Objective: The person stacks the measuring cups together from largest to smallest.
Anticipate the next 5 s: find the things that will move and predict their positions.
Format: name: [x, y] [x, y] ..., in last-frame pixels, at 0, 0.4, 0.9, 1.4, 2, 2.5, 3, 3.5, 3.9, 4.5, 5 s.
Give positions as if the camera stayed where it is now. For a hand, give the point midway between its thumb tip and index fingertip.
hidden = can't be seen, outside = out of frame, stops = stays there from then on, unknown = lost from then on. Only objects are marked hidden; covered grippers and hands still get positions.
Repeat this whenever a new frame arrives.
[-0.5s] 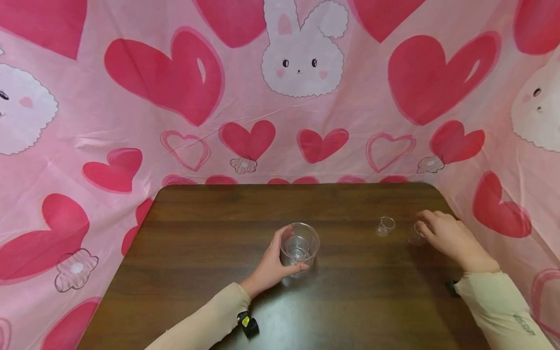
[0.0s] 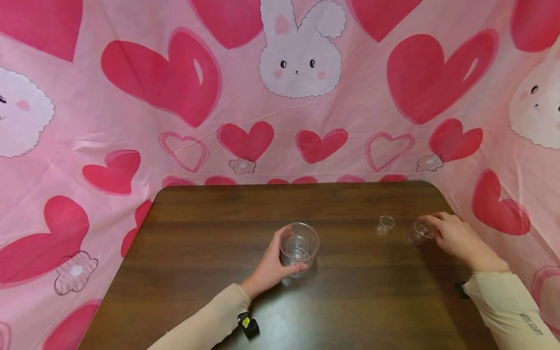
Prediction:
medium clear measuring cup: [418, 233] [418, 233] [418, 233] [418, 233] [417, 237] [415, 240] [409, 241] [402, 241] [397, 239] [386, 237] [376, 235]
right hand: [430, 229] [429, 229] [426, 232] [425, 233] [423, 238] [424, 243] [415, 244] [405, 242] [401, 242] [389, 238] [380, 235]

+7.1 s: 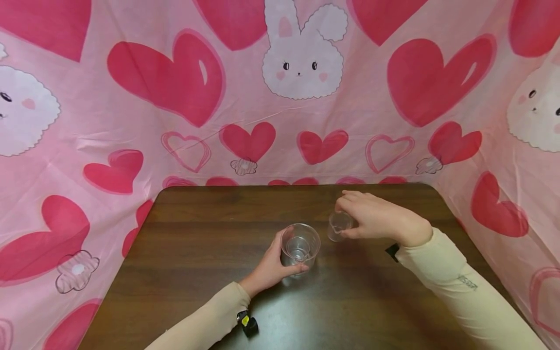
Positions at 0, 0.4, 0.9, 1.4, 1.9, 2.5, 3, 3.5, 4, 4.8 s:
medium clear measuring cup: [340, 227] [334, 226] [324, 224] [315, 226] [307, 231] [302, 236] [300, 239] [298, 244] [297, 248] [297, 249]
right hand: [341, 226] [336, 225] [326, 224] [315, 229] [308, 233] [302, 240] [300, 242] [299, 245] stops

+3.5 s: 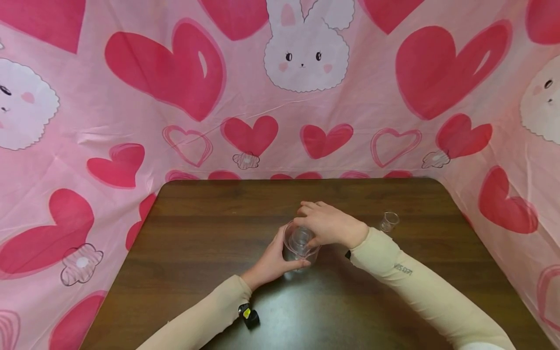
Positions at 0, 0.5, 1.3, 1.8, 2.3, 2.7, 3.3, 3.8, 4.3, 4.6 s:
right hand: [302, 241] [301, 243] [300, 243] [300, 240] [301, 238] [305, 239] [315, 235] [323, 234] [335, 231] [342, 230]

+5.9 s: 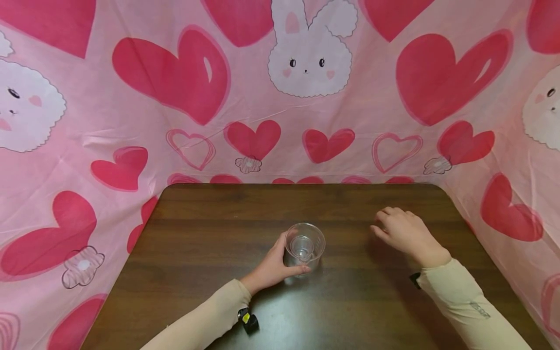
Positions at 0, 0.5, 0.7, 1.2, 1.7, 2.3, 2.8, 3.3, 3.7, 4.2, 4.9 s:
small clear measuring cup: [391, 227] [391, 227] [391, 227] [391, 227] [391, 227] [390, 225] [390, 228] [384, 232] [380, 233] [373, 234] [362, 233]
right hand: [377, 227] [388, 229] [391, 229] [400, 226] [400, 228] [399, 227] [398, 227] [393, 232] [388, 234] [381, 235] [368, 234]

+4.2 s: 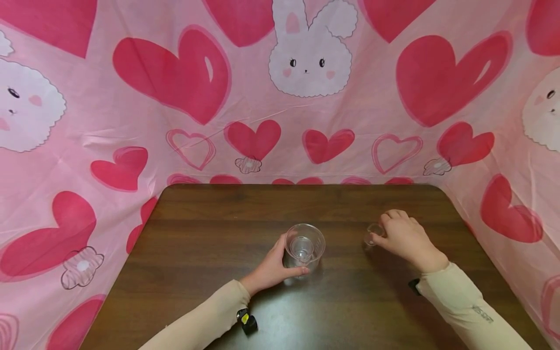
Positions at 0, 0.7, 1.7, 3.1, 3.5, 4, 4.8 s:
small clear measuring cup: [373, 235] [363, 235] [354, 233] [327, 228] [319, 229] [312, 233] [306, 240]
right hand: [380, 236] [368, 235] [359, 232] [330, 229] [321, 230] [314, 237] [306, 243]

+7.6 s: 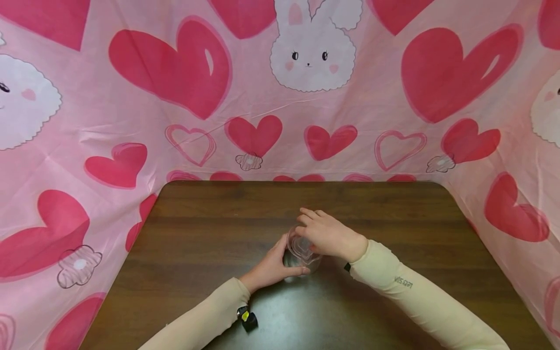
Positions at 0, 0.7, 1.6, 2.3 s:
right hand: [305, 245] [311, 245] [325, 237] [341, 235]

